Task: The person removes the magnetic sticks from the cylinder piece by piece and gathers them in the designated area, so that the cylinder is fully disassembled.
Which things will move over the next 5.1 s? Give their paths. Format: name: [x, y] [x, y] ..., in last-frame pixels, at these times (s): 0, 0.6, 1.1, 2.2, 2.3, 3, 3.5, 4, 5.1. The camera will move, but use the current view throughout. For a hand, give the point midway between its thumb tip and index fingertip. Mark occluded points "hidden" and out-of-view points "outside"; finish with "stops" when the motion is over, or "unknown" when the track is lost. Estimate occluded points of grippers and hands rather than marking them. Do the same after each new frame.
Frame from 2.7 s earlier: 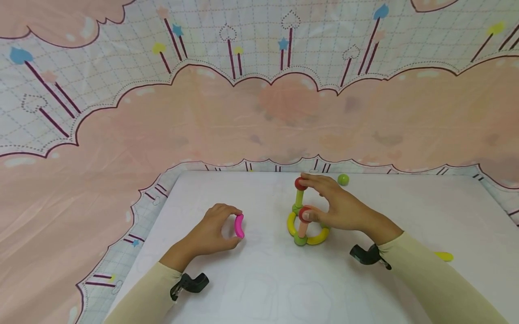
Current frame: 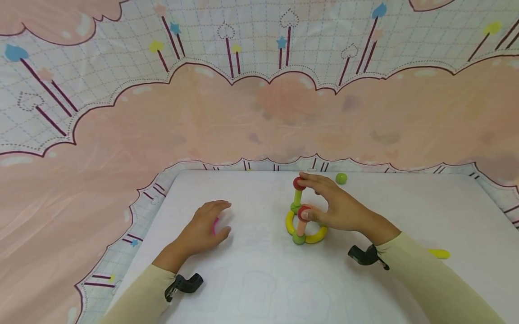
red magnetic ball: [304, 213] [304, 213] [306, 214] [303, 213] [305, 208] [324, 191] [339, 177] [353, 170] [360, 180]
left hand: [225, 217] [276, 225] [295, 225] [299, 231] stops
right hand: [293, 198] [298, 199] [301, 216] [297, 215] [299, 212] [319, 193] [335, 177] [349, 169] [356, 180]

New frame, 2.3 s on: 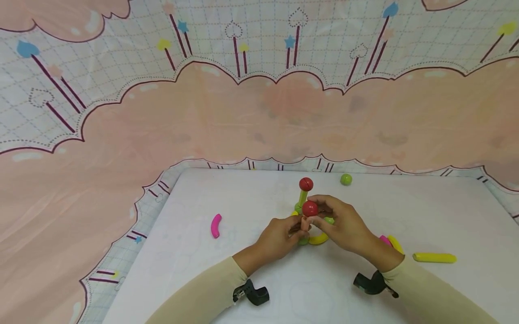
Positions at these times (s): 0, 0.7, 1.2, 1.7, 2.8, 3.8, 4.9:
red magnetic ball: [310, 209] [329, 192] [345, 178] [359, 171] [366, 181] hidden [366, 182]
left hand: [303, 231] [304, 230] [304, 231] [304, 230] [304, 231] [303, 230] [297, 196]
right hand: [303, 213] [324, 194] [340, 178] [354, 170] [362, 182] [344, 172] [301, 186]

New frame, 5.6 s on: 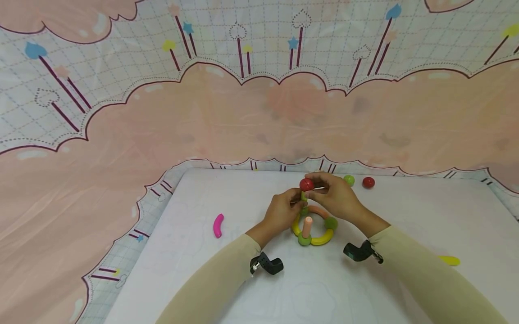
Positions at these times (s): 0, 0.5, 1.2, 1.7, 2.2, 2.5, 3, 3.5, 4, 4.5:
red magnetic ball: [307, 184] [309, 180] [336, 171] [365, 168] [388, 175] [391, 179] [386, 185] stops
left hand: [300, 197] [301, 197] [300, 197] [300, 197] [300, 197] [300, 197] [301, 197] [300, 197] [297, 197] [291, 220]
right hand: [300, 187] [302, 182] [331, 171] [360, 167] [385, 174] [388, 179] [383, 185] [383, 181] [361, 182] [334, 203]

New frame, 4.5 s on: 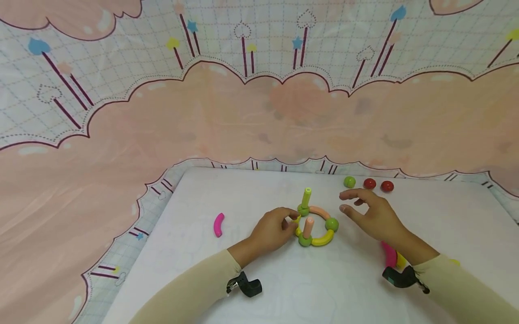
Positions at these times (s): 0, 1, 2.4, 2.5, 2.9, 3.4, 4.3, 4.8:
peach straight magnetic stick: [308, 228] [309, 228] [323, 217] [324, 218] [326, 220] [340, 217] [376, 220] [392, 226]
left hand: [292, 220] [302, 239] stops
right hand: [335, 204] [303, 224] [324, 216] [325, 217] [333, 222] [347, 219] [382, 222] [400, 228]

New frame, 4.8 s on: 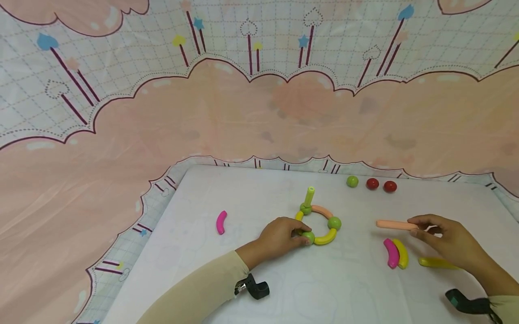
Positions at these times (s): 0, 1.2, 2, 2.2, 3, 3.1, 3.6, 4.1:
peach straight magnetic stick: [397, 225] [430, 244] [430, 252] stops
left hand: [306, 237] [306, 237] [305, 237] [305, 237] [295, 212] [296, 211] [300, 206] [302, 206]
right hand: [403, 228] [442, 245] [433, 229] [419, 224] [363, 207] [357, 205] [328, 197] [309, 193]

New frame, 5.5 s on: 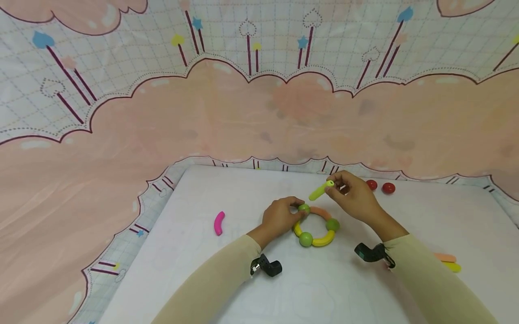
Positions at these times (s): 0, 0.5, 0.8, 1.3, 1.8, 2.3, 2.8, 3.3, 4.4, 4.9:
lime green straight magnetic stick: [321, 190] [325, 195] [331, 199] [349, 203] [369, 209] [389, 217] [408, 225] [426, 237] [431, 247] [431, 247]
right hand: [322, 186] [332, 196] [339, 201] [356, 206] [376, 213] [395, 220] [416, 227] [436, 233] [452, 245] [429, 227]

